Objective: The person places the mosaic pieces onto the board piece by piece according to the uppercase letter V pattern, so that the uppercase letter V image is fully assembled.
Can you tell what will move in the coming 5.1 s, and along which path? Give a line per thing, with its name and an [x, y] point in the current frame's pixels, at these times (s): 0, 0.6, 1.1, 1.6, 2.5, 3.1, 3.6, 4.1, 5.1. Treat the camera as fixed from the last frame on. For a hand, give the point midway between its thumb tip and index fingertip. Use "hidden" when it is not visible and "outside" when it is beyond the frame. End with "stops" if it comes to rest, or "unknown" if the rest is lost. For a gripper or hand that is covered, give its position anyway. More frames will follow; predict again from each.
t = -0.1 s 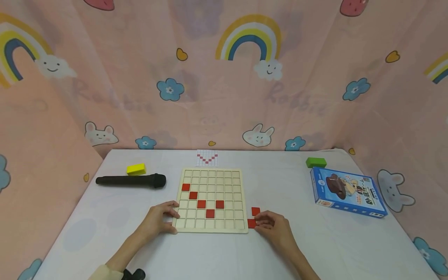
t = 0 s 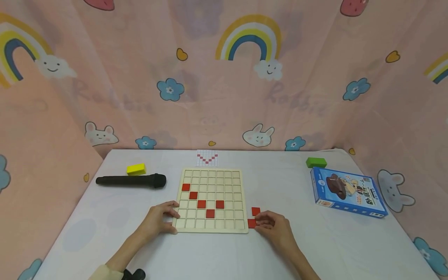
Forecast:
red square mosaic tile: [252, 223] [255, 209] [250, 199] [243, 196] [233, 196] [229, 196] stops
red square mosaic tile: [255, 211] [255, 211] [255, 211] [255, 211] [255, 211] [255, 211] [255, 211] [255, 211] [253, 193]
right hand: [261, 222] [265, 208] [260, 198] [251, 194] [241, 192] [240, 192] [250, 192] [265, 208] [262, 192]

